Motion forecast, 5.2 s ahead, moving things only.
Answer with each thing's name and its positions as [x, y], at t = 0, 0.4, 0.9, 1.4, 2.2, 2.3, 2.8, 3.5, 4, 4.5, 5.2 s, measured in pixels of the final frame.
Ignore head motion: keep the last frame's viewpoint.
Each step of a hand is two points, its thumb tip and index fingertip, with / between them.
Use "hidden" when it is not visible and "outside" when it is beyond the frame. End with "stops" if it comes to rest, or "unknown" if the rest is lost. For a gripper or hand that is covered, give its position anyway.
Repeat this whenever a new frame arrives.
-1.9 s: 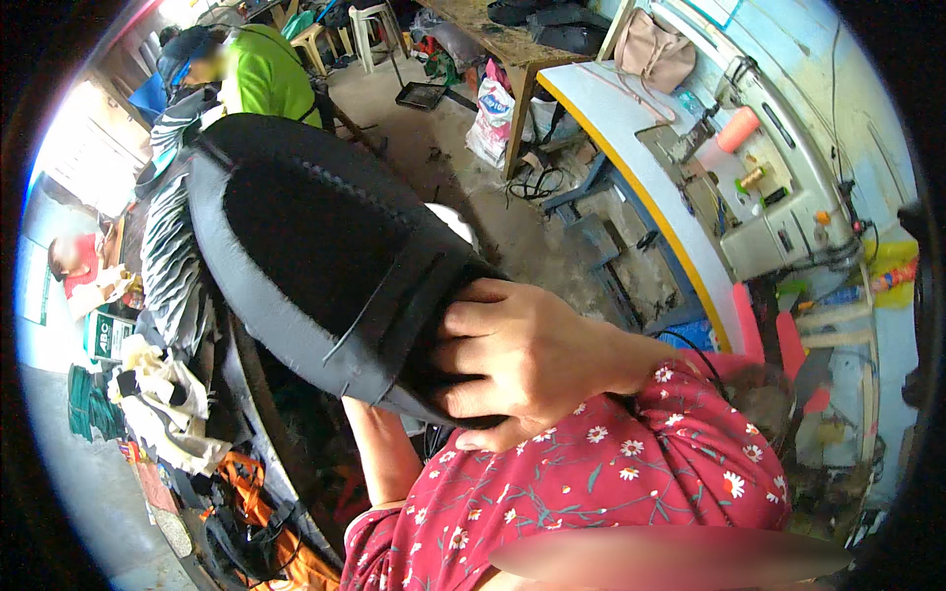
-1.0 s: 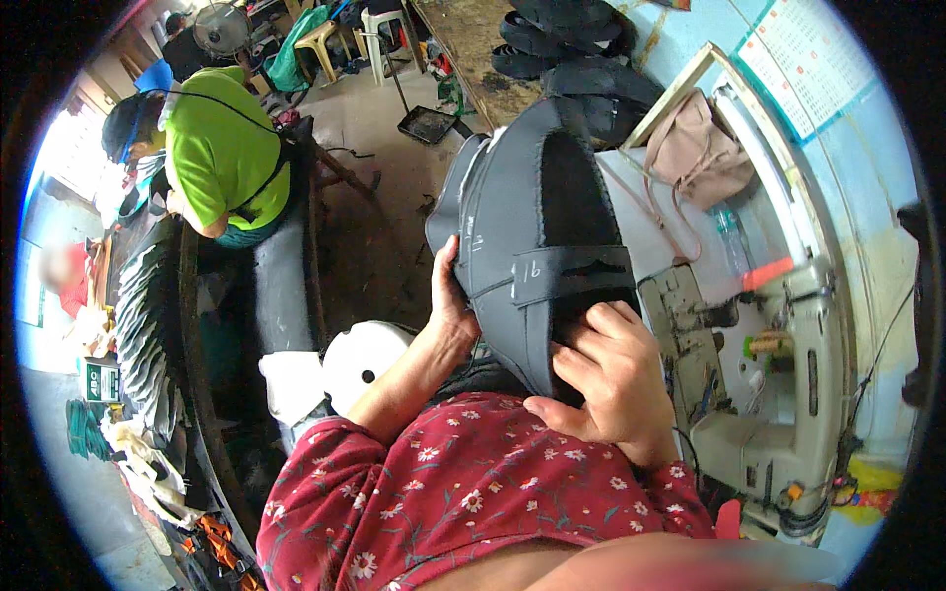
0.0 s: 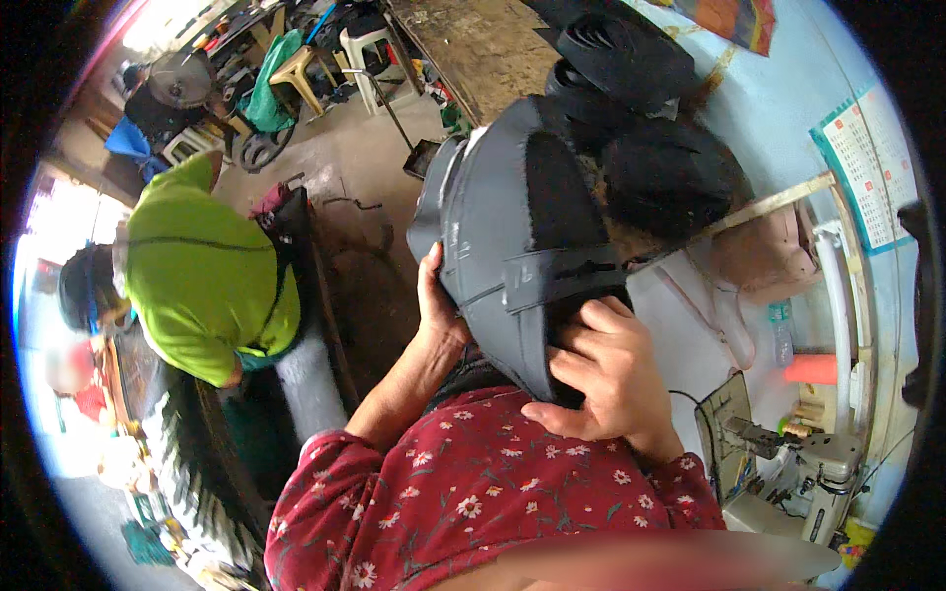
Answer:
stack of black shoe uppers: [517, 244] [442, 162] [466, 98] [494, 55] [566, 51] [567, 52] [567, 52] [565, 57] [558, 45] [570, 54] [570, 54]
left hand: [433, 246]/[481, 236] [371, 171]/[414, 162] [403, 94]/[444, 96] [458, 40]/[488, 48] [531, 34]/[554, 54] [536, 32]/[554, 49] [585, 47]/[602, 36] [597, 50]/[606, 30] [568, 26]/[585, 15] [566, 28]/[584, 18] [552, 28]/[566, 16]
right hand: [527, 416]/[546, 364] [401, 270]/[430, 225] [424, 152]/[445, 121] [428, 88]/[440, 54] [490, 59]/[504, 44] [496, 57]/[512, 43] [516, 58]/[534, 41] [556, 50]/[582, 13] [562, 47]/[609, 19] [563, 34]/[603, 6] [482, 176]/[506, 169]

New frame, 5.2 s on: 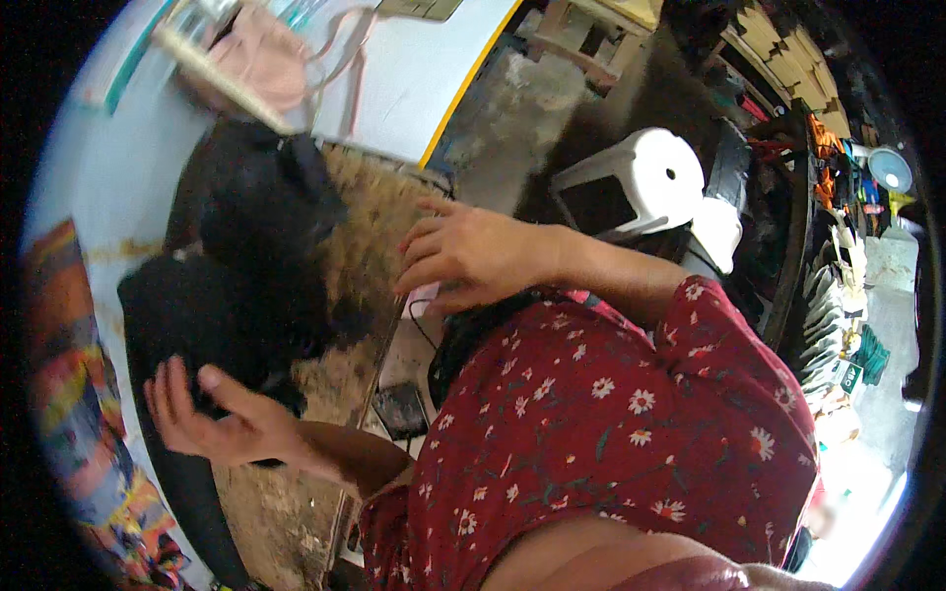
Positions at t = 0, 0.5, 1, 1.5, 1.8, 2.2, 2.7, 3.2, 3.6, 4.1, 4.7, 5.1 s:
left hand: [197, 365]/[172, 360] [406, 260]/[406, 230] [427, 123]/[435, 104] [552, 7]/[563, 2] [747, 7]/outside [791, 13]/[797, 22] [786, 9]/[783, 17] [804, 27]/[805, 42] [814, 57]/[815, 57] [822, 69]/[823, 70] [830, 128]/[838, 132] [830, 150]/[830, 153]
right hand: [429, 311]/[402, 293] [491, 249]/[468, 211] [525, 103]/[521, 75] [636, 4]/[639, 11] outside [782, 9]/[781, 11] [770, 6]/[779, 8] [816, 50]/[799, 31] [816, 52]/[813, 61] [816, 55]/[822, 72] [827, 80]/[825, 105] [828, 81]/[825, 102]

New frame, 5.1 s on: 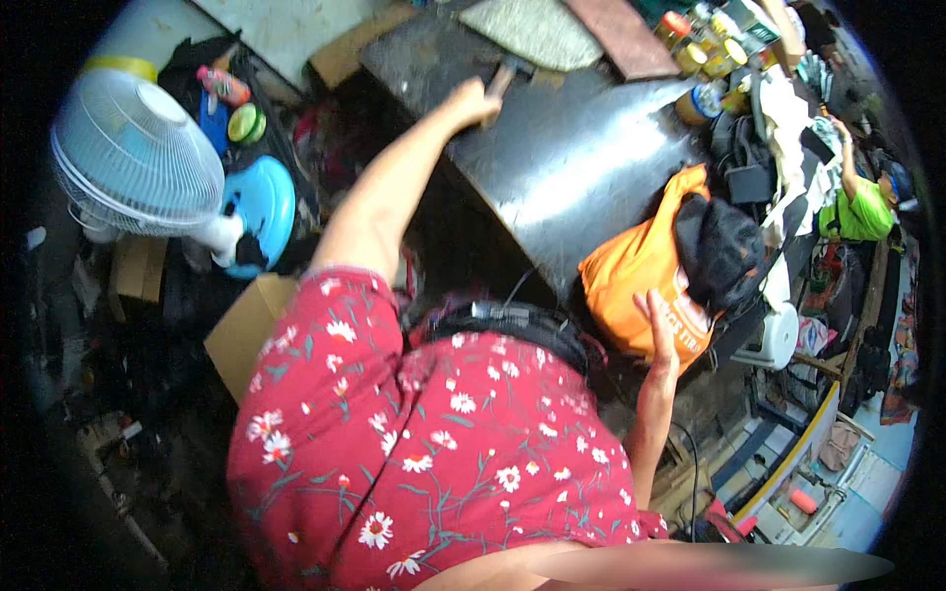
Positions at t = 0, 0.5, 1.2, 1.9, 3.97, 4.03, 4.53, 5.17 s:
left hand: [492, 103]/[479, 95] [486, 73]/[480, 78] [459, 88]/[476, 81] [470, 66]/[463, 47] [283, 284]/[341, 282] [281, 277]/[338, 280] [269, 203]/[318, 221] [272, 174]/[300, 186]
right hand: [667, 354]/[649, 294] [645, 322]/[617, 265] [586, 286]/[550, 250] [561, 273]/[525, 241] [447, 327]/[439, 338] [456, 319]/[435, 334] [506, 233]/[428, 274] [447, 118]/[389, 180]

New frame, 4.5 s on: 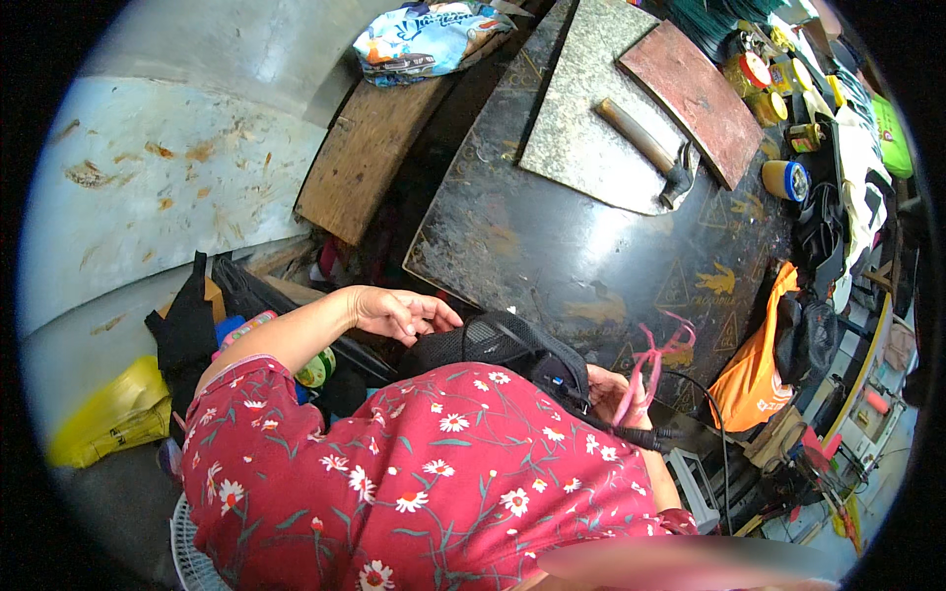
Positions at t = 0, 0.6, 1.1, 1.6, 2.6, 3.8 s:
left hand: [409, 335]/[456, 325] [390, 286]/[420, 280] [371, 217]/[399, 222] [366, 172]/[385, 190] [480, 137]/[459, 155] [650, 86]/[681, 76]
right hand: [641, 374]/[566, 367] [611, 304]/[536, 314] [514, 287]/[488, 290] [440, 286]/[439, 279] [445, 277]/[455, 285] [467, 189]/[473, 198]

